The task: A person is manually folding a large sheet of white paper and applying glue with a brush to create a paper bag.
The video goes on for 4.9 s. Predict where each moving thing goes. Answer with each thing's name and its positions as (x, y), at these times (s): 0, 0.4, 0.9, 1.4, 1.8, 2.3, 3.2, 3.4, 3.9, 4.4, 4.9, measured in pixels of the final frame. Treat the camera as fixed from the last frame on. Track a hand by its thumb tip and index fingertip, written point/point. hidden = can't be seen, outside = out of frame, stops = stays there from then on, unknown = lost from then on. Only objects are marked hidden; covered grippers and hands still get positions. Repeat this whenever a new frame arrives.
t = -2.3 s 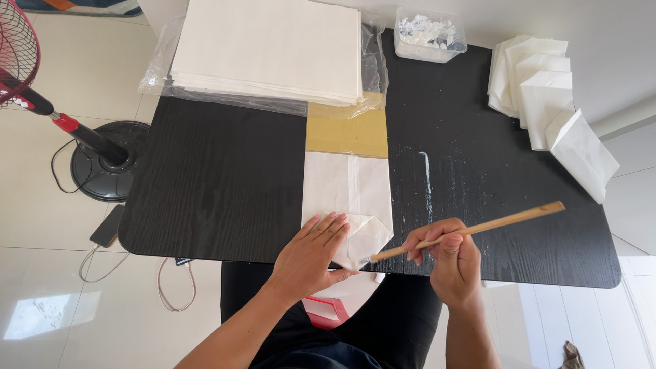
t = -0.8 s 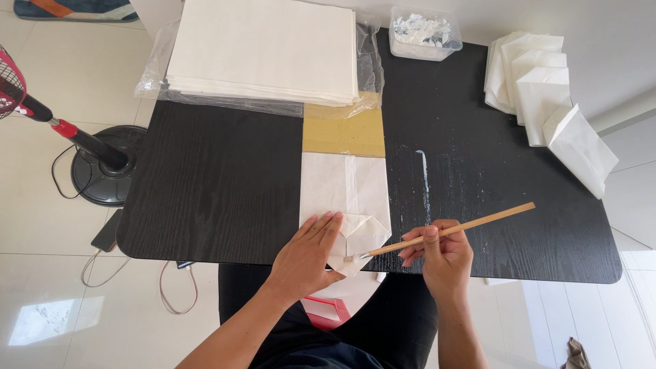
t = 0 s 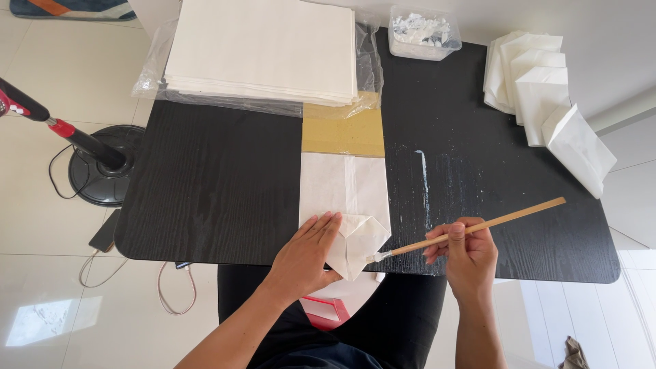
wooden-handled glue brush: (466, 231) (419, 227) (437, 226) (444, 218) (395, 214) (401, 215) (417, 228) (472, 233) (403, 233) (417, 236) (437, 238)
right hand: (457, 221)/(451, 230) (419, 217)/(411, 224) (432, 218)/(423, 225) (416, 216)/(415, 225) (370, 219)/(374, 225) (372, 216)/(370, 225) (393, 225)/(387, 234) (446, 226)/(438, 236) (374, 235)/(371, 240) (388, 241)/(387, 245) (408, 239)/(402, 246)

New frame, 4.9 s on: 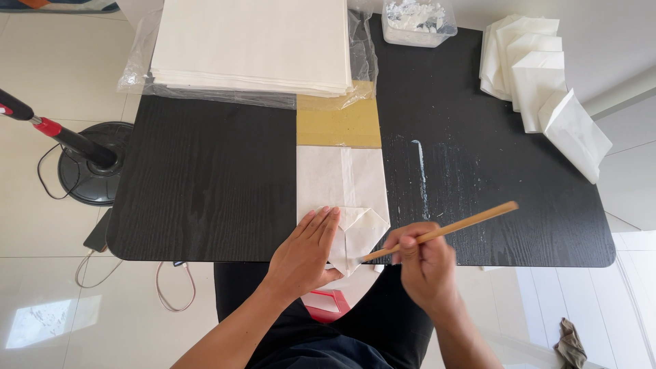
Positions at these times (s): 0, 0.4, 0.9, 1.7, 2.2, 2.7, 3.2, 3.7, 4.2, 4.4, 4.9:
wooden-handled glue brush: (438, 233) (461, 241) (452, 261) (472, 268) (438, 254) (419, 254) (454, 273) (445, 303) (475, 305) (439, 315) (435, 314)
left hand: (343, 273)/(339, 213) (345, 271)/(339, 214) (346, 272)/(337, 213) (341, 270)/(336, 213) (335, 270)/(324, 211) (335, 270)/(324, 211) (336, 268)/(325, 213) (351, 267)/(351, 218) stops
right hand: (408, 234)/(402, 242) (434, 238)/(424, 245) (425, 260)/(413, 260) (446, 263)/(432, 268) (421, 253)/(405, 260) (403, 253)/(388, 260) (440, 271)/(424, 278) (418, 292)/(412, 291) (444, 289)/(435, 290) (413, 298)/(407, 297) (410, 298)/(402, 294)

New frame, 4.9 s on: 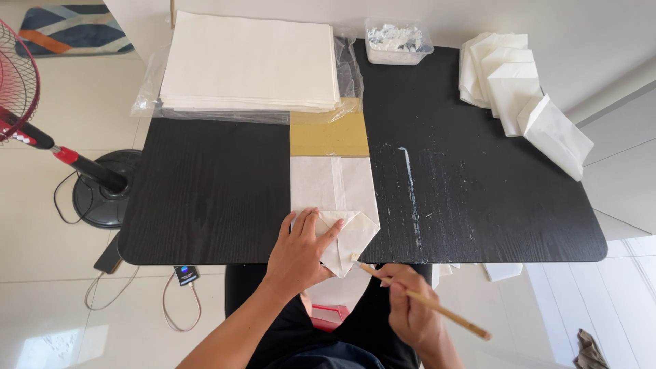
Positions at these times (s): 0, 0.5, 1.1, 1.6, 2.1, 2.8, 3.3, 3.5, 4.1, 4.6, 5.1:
wooden-handled glue brush: (420, 298) (452, 289) (445, 287) (448, 283) (435, 281) (422, 275) (426, 267) (438, 266) (426, 263) (410, 264) (427, 271)
left hand: (344, 264)/(341, 219) (343, 262)/(342, 217) (338, 269)/(331, 212) (344, 264)/(342, 219) (346, 267)/(337, 218) (338, 270)/(329, 216) (343, 266)/(328, 213) (346, 267)/(329, 213) (342, 273)/(329, 211) (332, 267)/(317, 215) (334, 269)/(315, 217)
right hand: (396, 284)/(390, 282) (428, 278)/(419, 277) (426, 279)/(414, 278) (423, 275)/(414, 273) (416, 277)/(406, 284) (405, 270)/(394, 273) (409, 265)/(398, 271) (416, 259)/(407, 266) (407, 260)/(398, 265) (390, 260)/(382, 259) (405, 264)/(397, 269)

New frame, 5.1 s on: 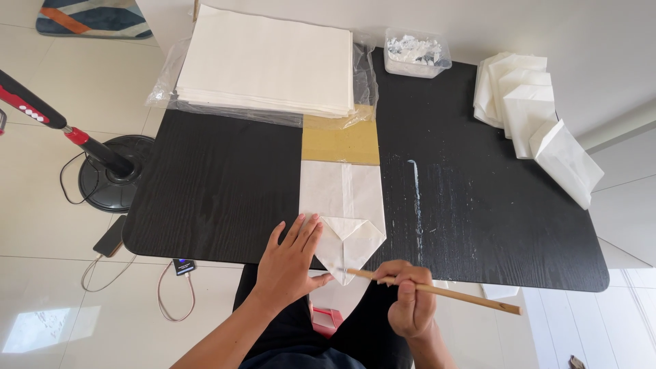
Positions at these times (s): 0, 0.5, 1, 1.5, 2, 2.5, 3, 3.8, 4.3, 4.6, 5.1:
wooden-handled glue brush: (428, 289) (420, 295) (432, 301) (450, 314) (422, 310) (461, 319) (425, 321) (445, 314) (419, 315) (454, 318) (448, 315)
right hand: (407, 280)/(398, 284) (403, 289)/(392, 295) (412, 296)/(401, 300) (429, 304)/(416, 303) (404, 304)/(392, 303) (443, 310)/(428, 308) (406, 315)/(394, 312) (426, 307)/(408, 308) (407, 310)/(392, 312) (434, 305)/(420, 301) (426, 301)/(416, 296)

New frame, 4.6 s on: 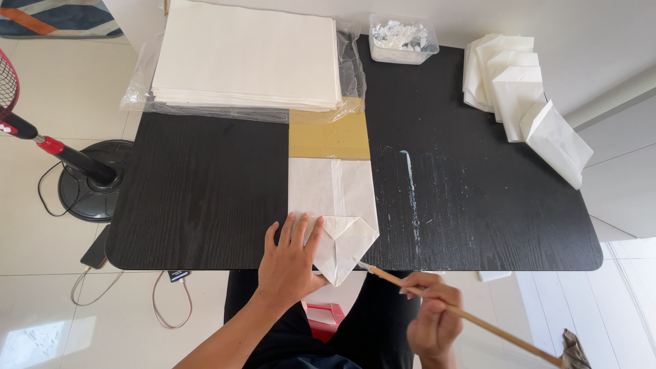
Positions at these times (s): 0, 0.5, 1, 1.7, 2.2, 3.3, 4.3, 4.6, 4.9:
wooden-handled glue brush: (458, 313) (452, 310) (426, 305) (437, 310) (409, 302) (435, 302) (430, 318) (428, 332) (408, 319)
left hand: (334, 275)/(322, 220) (334, 272)/(318, 220) (327, 273)/(315, 221) (317, 281)/(314, 223) (319, 284)/(313, 222) (322, 281)/(313, 222) (327, 275)/(322, 223) stops
right hand: (437, 301)/(423, 297) (429, 298)/(418, 293) (406, 299)/(396, 293) (412, 295)/(404, 295) (390, 297)/(380, 293) (411, 291)/(399, 287) (419, 315)/(412, 309) (404, 329)/(393, 322) (391, 312)/(385, 306)

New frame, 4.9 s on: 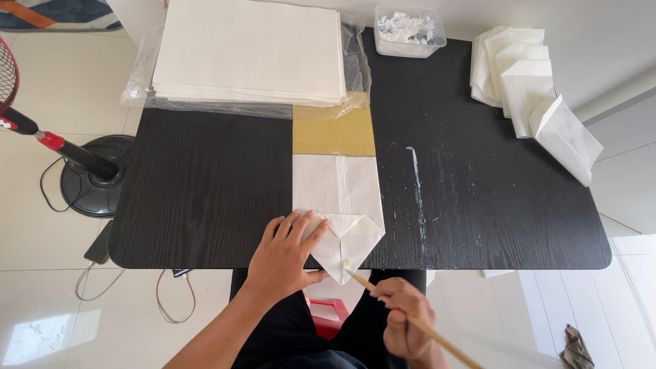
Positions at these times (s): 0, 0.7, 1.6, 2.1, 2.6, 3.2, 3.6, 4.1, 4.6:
wooden-handled glue brush: (415, 321) (438, 306) (474, 253) (495, 57) (432, 36) (431, 49) stops
left hand: (331, 273)/(326, 221) (332, 273)/(325, 221) (331, 273)/(324, 217) (327, 255)/(324, 223) (325, 233)/(322, 225) (329, 275)/(325, 223) (325, 279)/(333, 233) (323, 274)/(335, 243) (336, 277)/(334, 228)
right hand: (397, 313)/(390, 306) (413, 296)/(403, 295) (447, 243)/(436, 243) (471, 50)/(472, 46) (419, 33)/(421, 29) (419, 139)/(419, 127) (359, 294)/(349, 235) (355, 284)/(338, 244) (348, 276)/(344, 241)

